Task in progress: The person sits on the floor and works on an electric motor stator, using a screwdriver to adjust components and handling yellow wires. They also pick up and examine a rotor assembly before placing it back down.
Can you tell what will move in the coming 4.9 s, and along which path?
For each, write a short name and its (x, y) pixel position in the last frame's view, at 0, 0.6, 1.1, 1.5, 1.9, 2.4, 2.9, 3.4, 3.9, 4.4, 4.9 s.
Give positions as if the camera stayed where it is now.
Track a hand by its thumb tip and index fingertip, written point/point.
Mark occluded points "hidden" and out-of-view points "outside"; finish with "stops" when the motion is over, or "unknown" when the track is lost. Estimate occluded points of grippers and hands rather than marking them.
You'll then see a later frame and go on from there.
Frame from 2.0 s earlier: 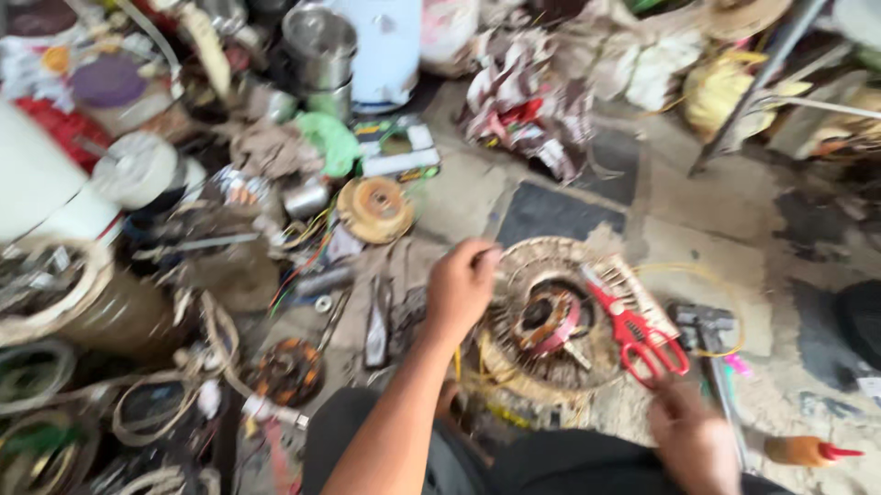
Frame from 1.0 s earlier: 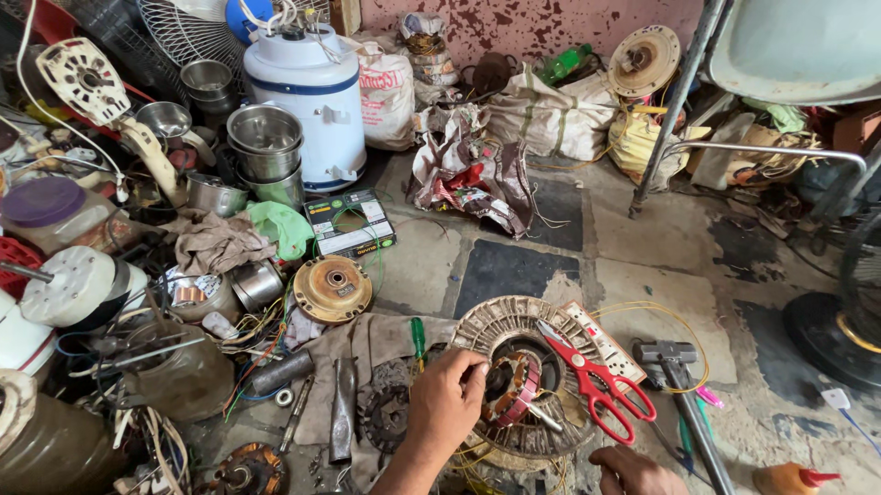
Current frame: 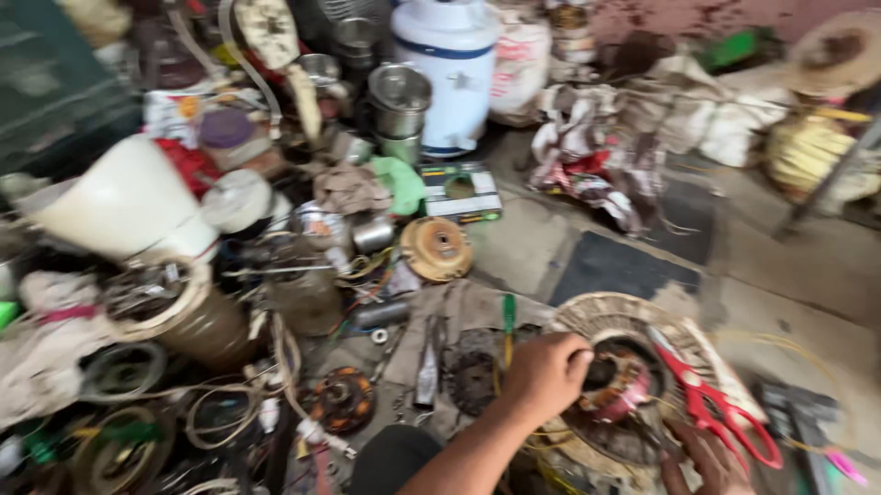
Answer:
copper-wound motor stator with red rim and steel shaft: (618, 384) (613, 381) (624, 364) (614, 349) (583, 363) (550, 338) (550, 340) (535, 332) (547, 339) (562, 342) (618, 371)
left hand: (592, 354)/(587, 350) (587, 359)/(586, 356) (599, 344)/(606, 345) (577, 332)/(597, 320) (540, 316)/(610, 324) (503, 301)/(574, 294) (506, 313)/(553, 291) (489, 317)/(533, 298) (501, 315)/(554, 298) (516, 312)/(574, 308) (592, 344)/(634, 348)
right hand: (664, 455)/(672, 426) (633, 429)/(643, 403) (671, 401)/(675, 378) (679, 385)/(680, 360) (647, 403)/(638, 359) outside outside outside outside outside (729, 391)/(719, 373)

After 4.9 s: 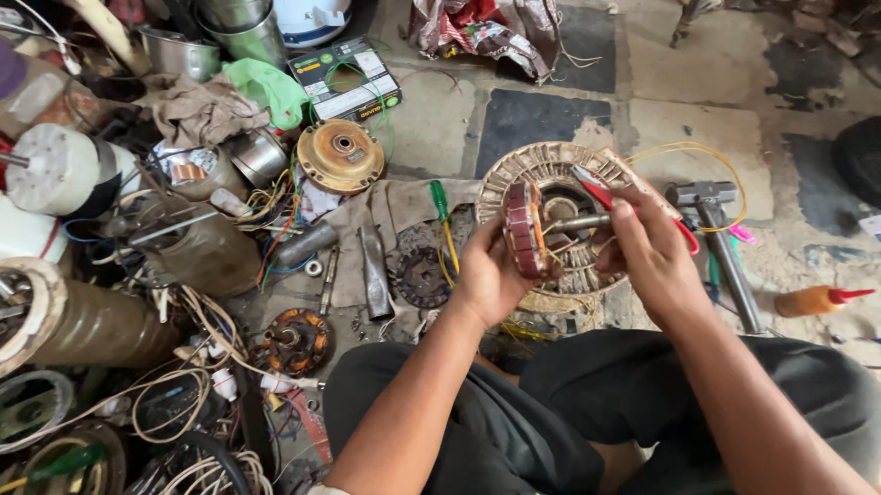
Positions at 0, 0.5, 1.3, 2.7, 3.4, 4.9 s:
copper-wound motor stator with red rim and steel shaft: (527, 230) (562, 232) (562, 218) (537, 244) (530, 238) (514, 237)
left hand: (497, 210)/(537, 202) (518, 214)/(539, 196) (534, 225)/(537, 194) (511, 218)/(535, 212) (502, 216)/(546, 213) (486, 214)/(528, 241)
right hand: (624, 216)/(614, 203) (630, 215)/(610, 223) (626, 222)/(608, 229) (628, 250)/(598, 247) (627, 259)/(609, 241) (576, 262)/(578, 260)

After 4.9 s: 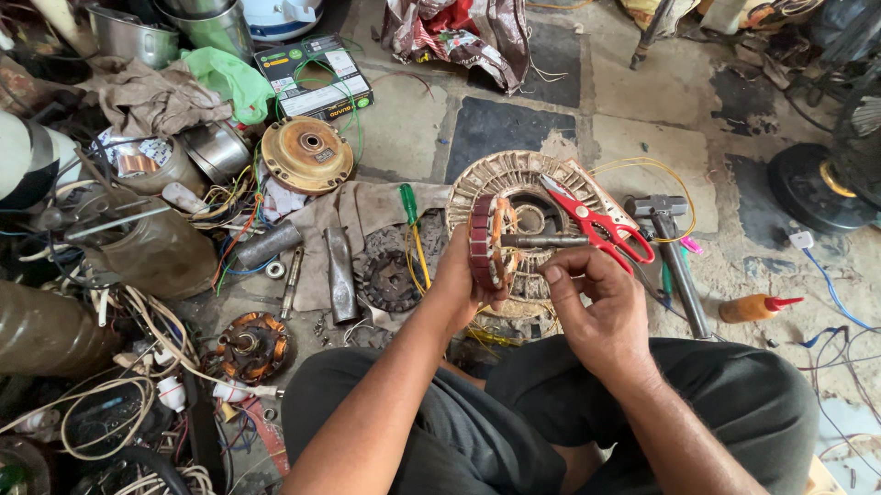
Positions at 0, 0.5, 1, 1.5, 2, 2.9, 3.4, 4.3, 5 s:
copper-wound motor stator with red rim and steel shaft: (490, 243) (496, 246) (496, 246) (500, 243) (496, 243) (495, 240) (494, 240) (510, 246) (504, 263)
left hand: (463, 220)/(504, 248) (467, 225)/(508, 253) (472, 223)/(499, 231) (475, 225)/(476, 227) (472, 224)/(481, 229) (473, 225)/(475, 231) (471, 224)/(475, 230) (476, 225)/(493, 215) (522, 262)/(515, 218)
right hand: (553, 270)/(555, 267) (570, 258)/(568, 258) (567, 274)/(558, 265) (514, 300)/(519, 268) (514, 305)/(518, 268) (513, 309)/(515, 271) (512, 312)/(516, 272) (594, 260)/(575, 242) (603, 255)/(579, 251)

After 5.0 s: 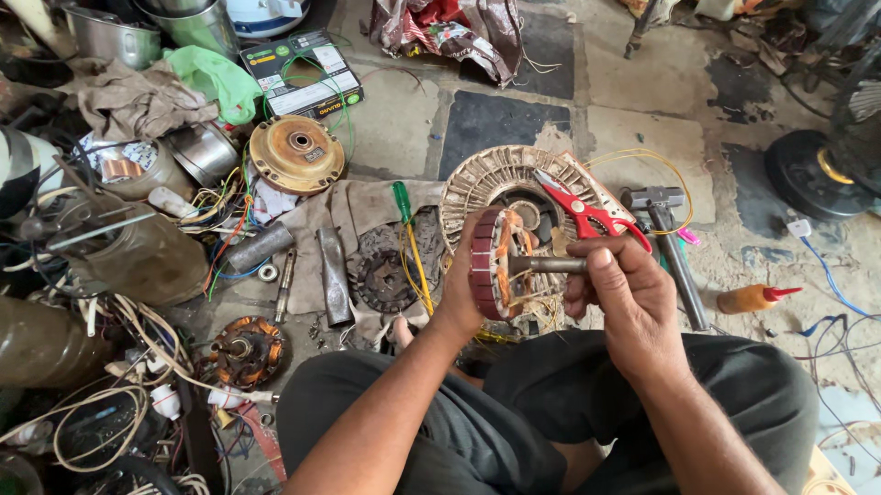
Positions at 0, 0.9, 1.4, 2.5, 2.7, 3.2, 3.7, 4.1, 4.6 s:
copper-wound motor stator with red rim and steel shaft: (500, 264) (505, 264) (496, 261) (513, 241) (511, 242) (509, 244) (512, 245) stops
left hand: (519, 263)/(510, 217) (501, 247)/(508, 220) (470, 220)/(522, 243) (364, 200)/(391, 189) (360, 198)/(387, 186) stops
right hand: (601, 256)/(577, 252) (543, 251)/(547, 238) (578, 268)/(575, 245) (533, 222)/(533, 212) (526, 224)/(529, 209) (513, 238)/(519, 219) (526, 234)/(527, 217) (514, 242)/(517, 221) (528, 257)/(535, 216)

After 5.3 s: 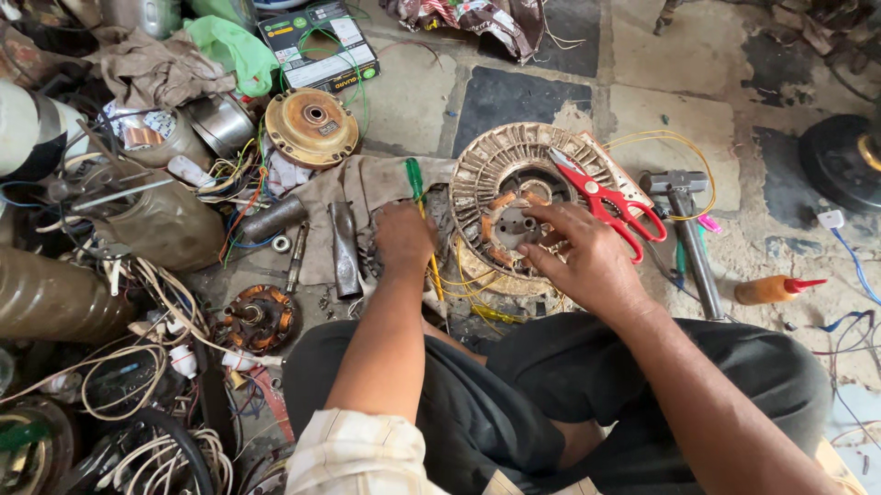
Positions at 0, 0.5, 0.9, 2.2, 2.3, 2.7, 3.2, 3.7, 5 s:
yellow wire leads with black plug: (471, 290) (471, 267) (453, 259) (423, 250) (415, 247) (466, 290) (527, 349) (553, 343) (525, 337)
left hand: (427, 220)/(409, 215) (418, 187)/(414, 187) (404, 224)/(402, 214) (392, 211)/(389, 207) (389, 210)/(385, 205) (417, 239)/(413, 234) (514, 368)/(507, 366) (469, 310)/(468, 307) (454, 293)/(451, 287)
right hand: (524, 253)/(531, 211) (713, 260)/(721, 241) (672, 214)/(684, 191) (638, 194)/(643, 189) (637, 191)/(642, 183) (657, 253)/(651, 251) (534, 368)/(517, 362) (591, 320)/(581, 324) (574, 331)/(563, 327)

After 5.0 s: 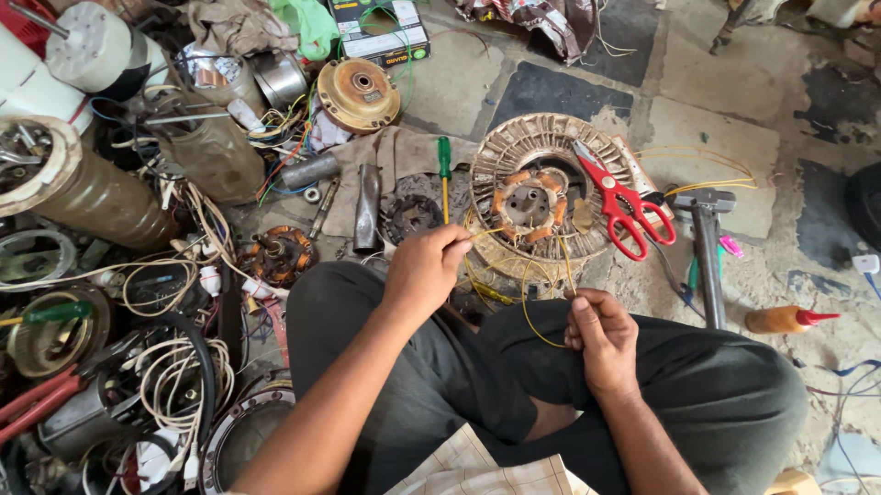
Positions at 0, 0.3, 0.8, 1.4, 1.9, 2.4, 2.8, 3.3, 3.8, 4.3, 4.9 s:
left hand: (468, 242)/(467, 238) (469, 232)/(467, 228) (473, 235)/(470, 231) (474, 231)/(469, 230) (465, 227)/(463, 221) (455, 229)/(453, 224) (457, 231)/(452, 226) (458, 232)/(454, 229) (467, 246)/(466, 238) (458, 237)/(456, 235) (458, 240)/(452, 235)

